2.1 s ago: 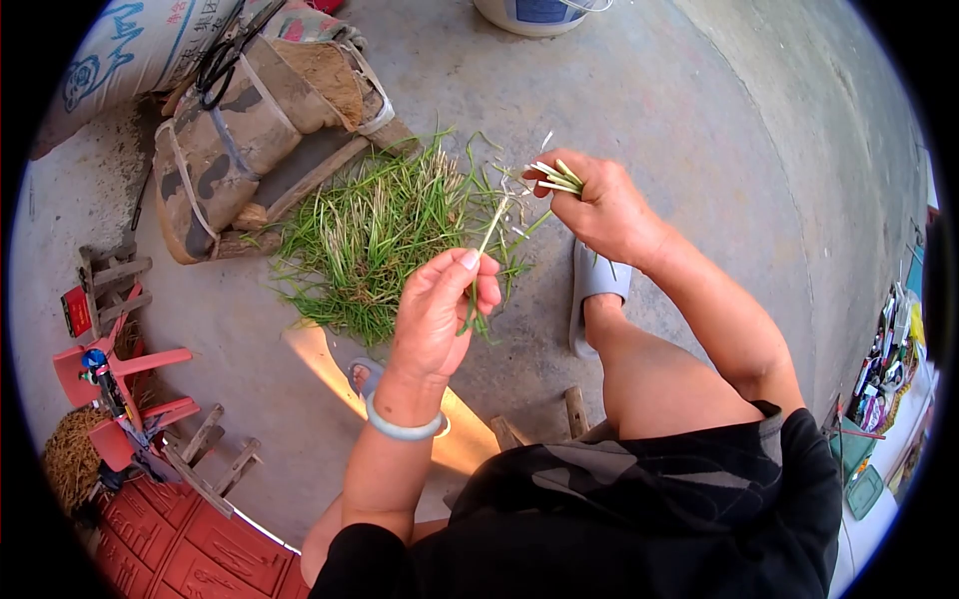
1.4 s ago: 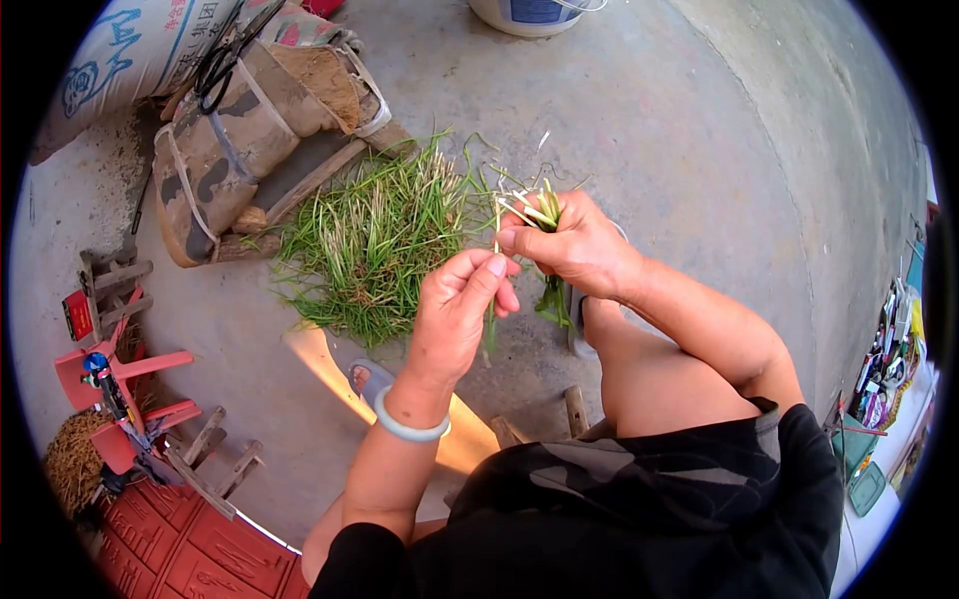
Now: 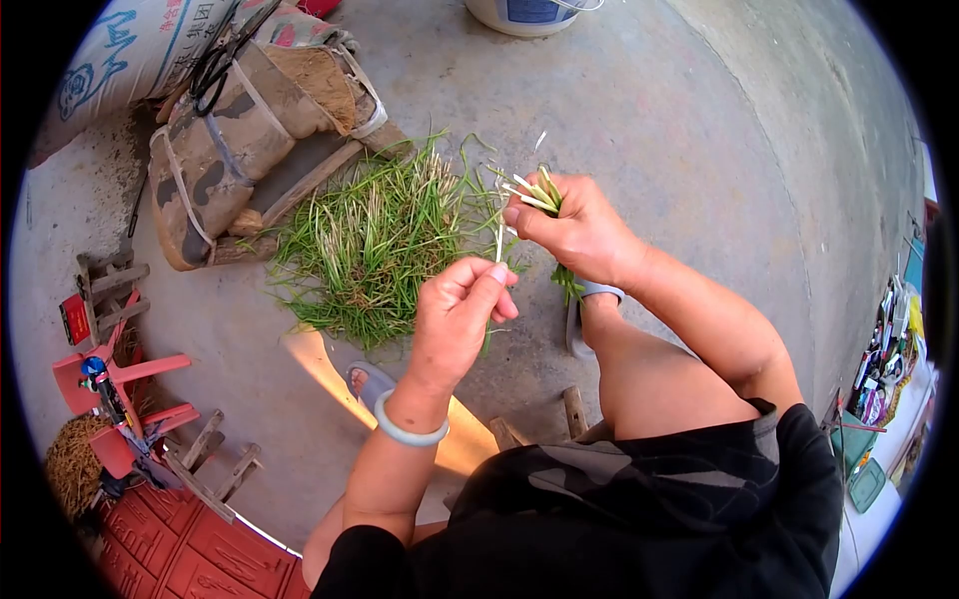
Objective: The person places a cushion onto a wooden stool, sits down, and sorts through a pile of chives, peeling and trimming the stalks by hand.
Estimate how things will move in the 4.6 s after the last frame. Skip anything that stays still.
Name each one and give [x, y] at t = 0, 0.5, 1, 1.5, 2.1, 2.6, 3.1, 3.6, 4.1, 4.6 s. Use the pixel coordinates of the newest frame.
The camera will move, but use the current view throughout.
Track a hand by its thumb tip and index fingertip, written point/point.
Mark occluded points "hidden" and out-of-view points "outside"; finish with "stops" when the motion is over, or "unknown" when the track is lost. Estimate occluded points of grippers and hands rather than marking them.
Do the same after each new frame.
single chive stalk: [499, 255] [488, 254] [495, 254] [500, 255] [502, 255] [501, 257] [482, 261] [479, 259] [494, 260] [476, 259]
left hand: [499, 270]/[514, 281] [486, 265]/[506, 278] [495, 269]/[511, 277] [500, 270]/[514, 281] [500, 270]/[514, 281] [500, 271]/[516, 283] [471, 269]/[500, 289] [471, 264]/[496, 279] [486, 267]/[509, 283] [466, 268]/[492, 284]
right hand: [512, 214]/[520, 224] [516, 203]/[526, 206] [508, 218]/[513, 225] [515, 218]/[515, 228] [518, 218]/[521, 229] [519, 220]/[521, 229] [521, 210]/[529, 218] [527, 220]/[540, 216] [507, 224]/[510, 235] [516, 221]/[520, 235]

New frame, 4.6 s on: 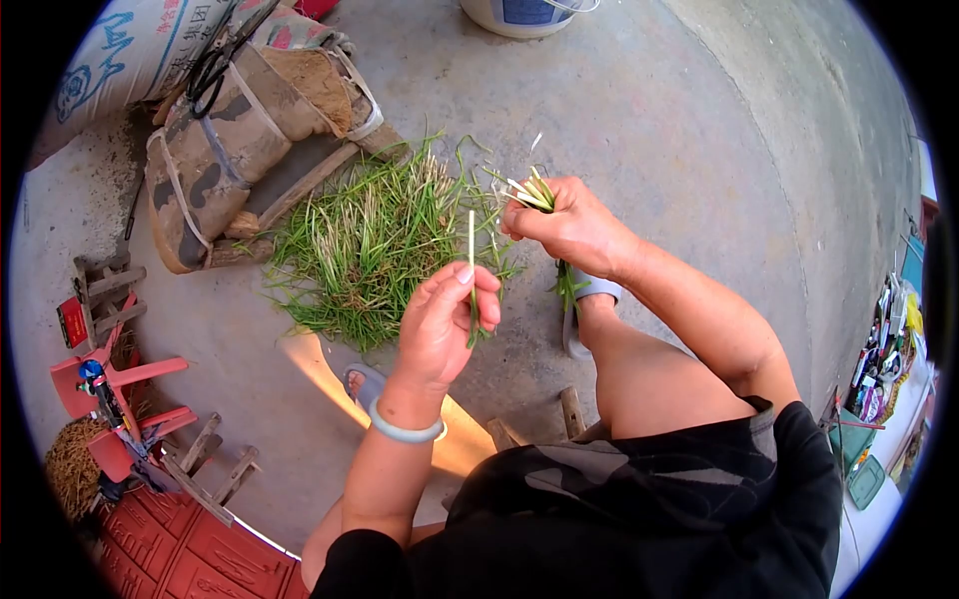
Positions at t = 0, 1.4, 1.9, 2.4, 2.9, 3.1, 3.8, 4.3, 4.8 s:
bunch of trimmed chives: [539, 199] [569, 208] [576, 187] [572, 197] [579, 190] [582, 189] [612, 166] [627, 151] [647, 141]
single chive stalk: [472, 261] [523, 222] [533, 223] [523, 227] [532, 218] [533, 219] [555, 202] [567, 181] [622, 125]
left hand: [462, 269]/[488, 285] [511, 274]/[528, 285] [501, 287]/[528, 292] [491, 276]/[517, 282] [479, 262]/[516, 263] [496, 275]/[517, 283] [490, 302]/[503, 310] [487, 298]/[499, 304] [542, 326]/[545, 308]
right hand: [512, 222]/[516, 236] [534, 149]/[524, 170] [550, 130]/[536, 150] [549, 133]/[532, 155] [562, 119]/[546, 136] [572, 114]/[554, 126] [625, 77]/[605, 84] [644, 69]/[621, 75] [674, 76]/[645, 92]

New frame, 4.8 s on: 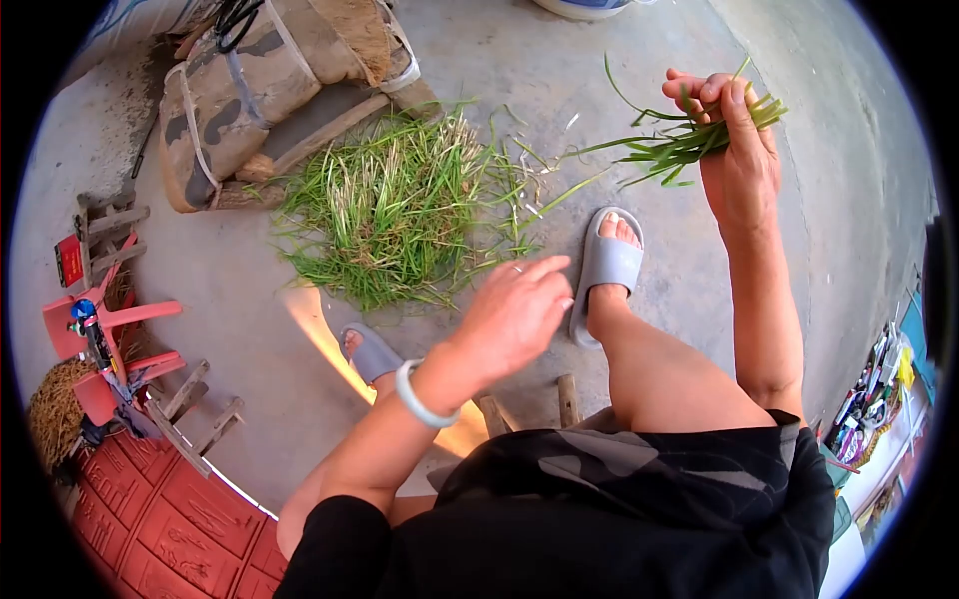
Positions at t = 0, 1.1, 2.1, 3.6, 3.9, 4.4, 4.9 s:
bunch of trimmed chives: [704, 138] [660, 190] [693, 193] [684, 200] [682, 205] [679, 201] [671, 194]
leafy chive stalks: hidden hidden hidden hidden hidden [414, 218] [359, 196]
left hand: [565, 307]/[570, 289] outside [452, 188]/[432, 182] [387, 286]/[391, 272] [391, 259]/[391, 253] [420, 213]/[415, 213] [357, 194]/[356, 183]
right hand: [740, 82]/[710, 90] [679, 101]/[665, 96] [710, 117]/[698, 118] [694, 123]/[675, 125] [697, 123]/[674, 125] [688, 126]/[656, 135] [659, 139]/[620, 155]

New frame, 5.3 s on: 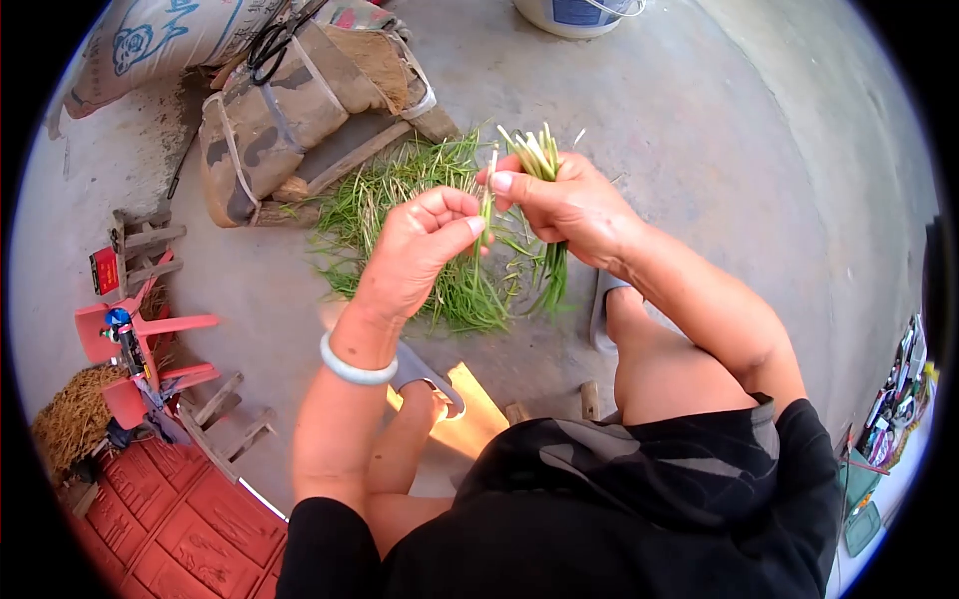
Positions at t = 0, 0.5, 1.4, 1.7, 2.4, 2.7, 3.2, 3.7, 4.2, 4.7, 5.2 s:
bunch of trimmed chives: [548, 195] [574, 195] [592, 201] [588, 199] [562, 200] [567, 198] [580, 185] [572, 196] [571, 197] [583, 193] [575, 199]
leafy chive stalks: [484, 225] [510, 214] [532, 218] [532, 224] [526, 251] stops
left hand: [477, 221]/[480, 212] [500, 207]/[513, 198] [528, 211]/[528, 207] [526, 216]/[526, 211] [537, 222]/[534, 222] [540, 229]/[536, 222] [527, 227]/[528, 226] [535, 236]/[536, 233] [533, 231]/[536, 234] [528, 221]/[532, 225] [533, 222]/[537, 229]
right hand: [503, 177]/[502, 188] [528, 175]/[539, 186] [554, 171]/[550, 184] [546, 184]/[546, 193] [546, 211]/[547, 208] [553, 211]/[558, 209] [555, 192]/[563, 193] [551, 216]/[557, 224] [543, 209]/[551, 225] [547, 193]/[546, 201] [543, 208]/[542, 222]

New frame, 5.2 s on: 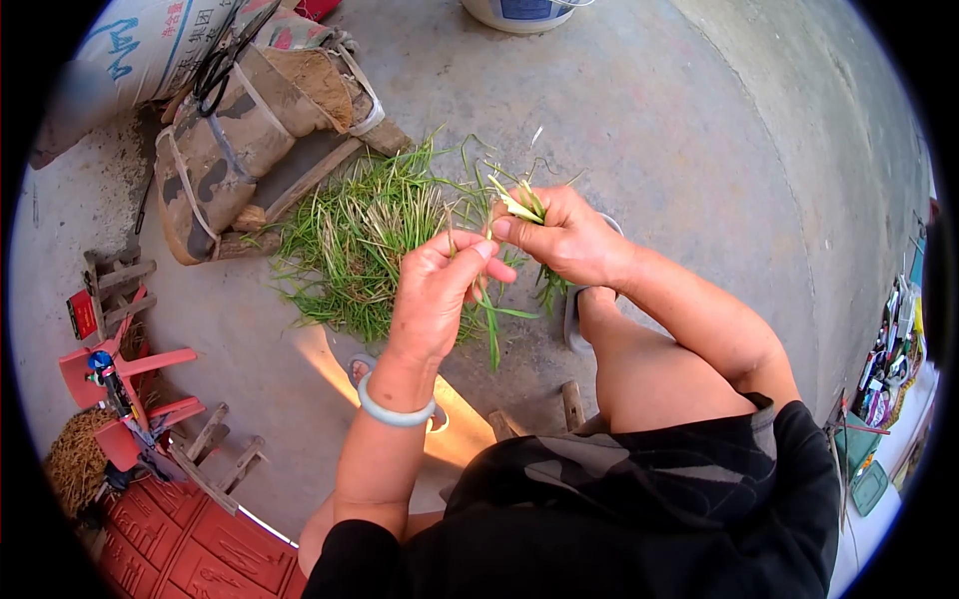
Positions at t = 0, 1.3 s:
bunch of trimmed chives: [530, 213] [549, 198]
right hand: [497, 226]/[498, 240] [502, 195]/[509, 208]

